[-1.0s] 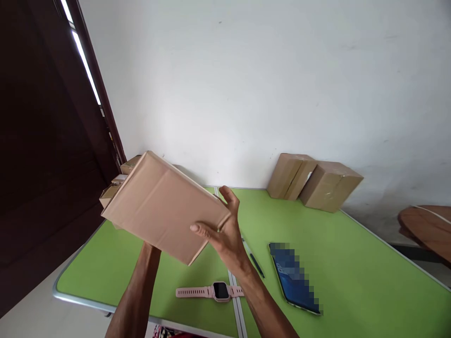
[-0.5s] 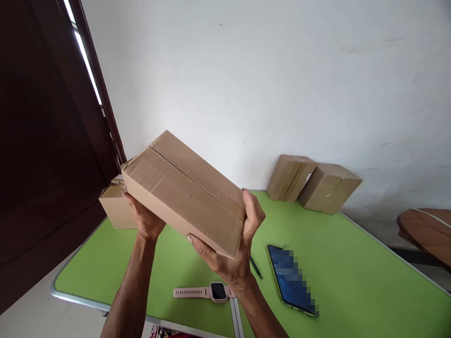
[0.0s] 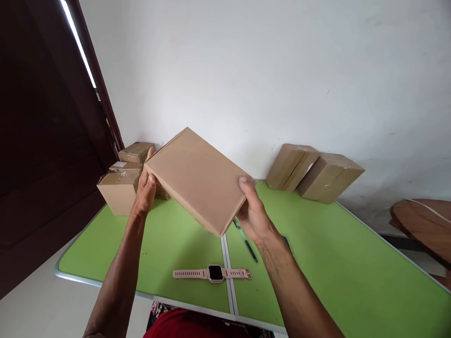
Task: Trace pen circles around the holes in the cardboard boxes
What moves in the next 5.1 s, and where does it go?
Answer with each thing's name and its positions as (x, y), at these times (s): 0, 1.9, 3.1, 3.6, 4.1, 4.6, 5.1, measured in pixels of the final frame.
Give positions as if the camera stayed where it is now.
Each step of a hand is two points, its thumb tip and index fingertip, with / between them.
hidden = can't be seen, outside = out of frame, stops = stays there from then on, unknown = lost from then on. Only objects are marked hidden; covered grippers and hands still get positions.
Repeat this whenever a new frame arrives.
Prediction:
plain cardboard box with a torn corner hole: (197, 180) hidden (206, 224) (198, 227) (212, 220) (212, 216) (194, 207)
right hand: (238, 177)/(223, 179) (183, 199)/(179, 195) (213, 201)/(208, 200) (203, 206)/(198, 203) (217, 202)/(212, 209) (220, 197)/(216, 202) (252, 226)/(247, 227)

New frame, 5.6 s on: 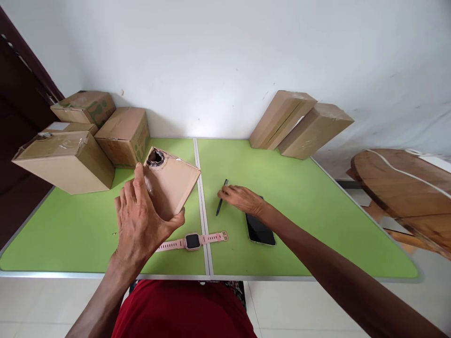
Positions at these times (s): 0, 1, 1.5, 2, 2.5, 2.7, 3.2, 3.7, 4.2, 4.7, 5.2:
plain cardboard box with a torn corner hole: (171, 183) (181, 189) (181, 189) (187, 192) (182, 191) (181, 191) (182, 191) (186, 193) (187, 194) (179, 189) (181, 189)
black and clear pen: (222, 198) (245, 185) (329, 220) (272, 214) (226, 210) (223, 210) (217, 209) (240, 213) (238, 204) (236, 180) (214, 210)
left hand: (172, 208)/(139, 165) (177, 212)/(148, 171) (176, 212)/(147, 173) (181, 217)/(154, 177) (181, 218)/(154, 179) (180, 218)/(155, 178) (185, 215)/(156, 178) (183, 219)/(156, 179) (183, 221)/(157, 181) (179, 213)/(146, 176) (183, 214)/(148, 174)
right hand: (231, 191)/(223, 194) (228, 187)/(230, 187) (317, 212)/(248, 197) (260, 179)/(224, 163) (194, 193)/(190, 188) (189, 193)/(187, 191) (188, 191)/(183, 192) (206, 193)/(200, 189) (208, 183)/(206, 181) (230, 173)/(220, 168) (215, 198)/(205, 193)

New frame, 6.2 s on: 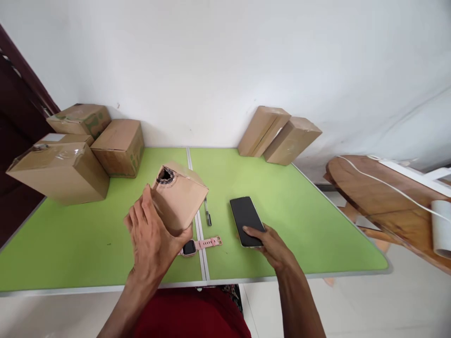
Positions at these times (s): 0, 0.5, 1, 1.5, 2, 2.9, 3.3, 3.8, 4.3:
plain cardboard box with a torn corner hole: (179, 196) (177, 200) (163, 189) (167, 196) (180, 195) (183, 194) (185, 196) (185, 198) (155, 195)
black smartphone: (247, 221) hidden (176, 237) (204, 239) (248, 222) (244, 226) stops
left hand: (179, 220)/(148, 186) (174, 222)/(151, 188) (165, 217)/(152, 190) (165, 218)/(145, 188) (181, 220)/(151, 183) (183, 218)/(154, 181) (182, 219)/(156, 184) (182, 222)/(155, 188) (155, 220)/(115, 183)
right hand: (239, 226)/(241, 225) (242, 241)/(210, 230) (216, 214)/(166, 227) (231, 215)/(180, 232) (254, 212)/(241, 217) (255, 226)/(250, 234) (247, 221)/(245, 213) (217, 215)/(214, 208) (225, 195)/(224, 192)

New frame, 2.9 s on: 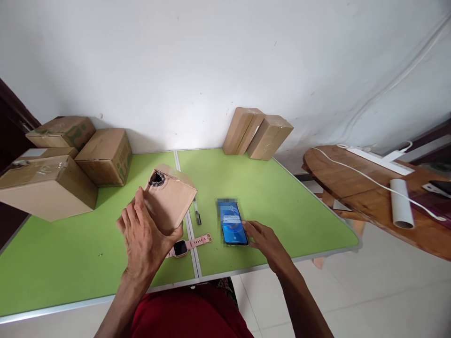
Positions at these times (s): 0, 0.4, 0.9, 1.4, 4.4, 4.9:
plain cardboard box with a torn corner hole: (170, 198) (172, 199) (172, 201) (141, 202) (20, 232) (20, 232)
left hand: (171, 221)/(140, 188) (171, 222)/(142, 191) (170, 225)/(141, 195) (143, 226)/(100, 195) unknown
right hand: (240, 220)/(238, 229) (231, 217)/(230, 209) (202, 214)/(200, 208) (210, 194)/(210, 192) (66, 228)/(84, 224) (263, 143)/(262, 142)

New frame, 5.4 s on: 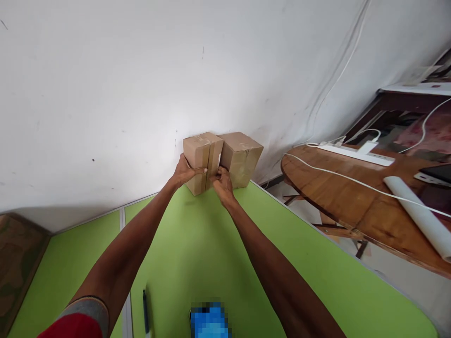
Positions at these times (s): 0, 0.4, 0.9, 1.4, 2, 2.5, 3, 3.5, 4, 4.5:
taped cardboard box with white labels: (203, 162) (160, 189) outside hidden hidden hidden hidden hidden hidden hidden
left hand: (211, 170)/(192, 155) (156, 214)/(154, 178) unknown
right hand: (206, 172)/(210, 166) (185, 210)/(183, 187) unknown

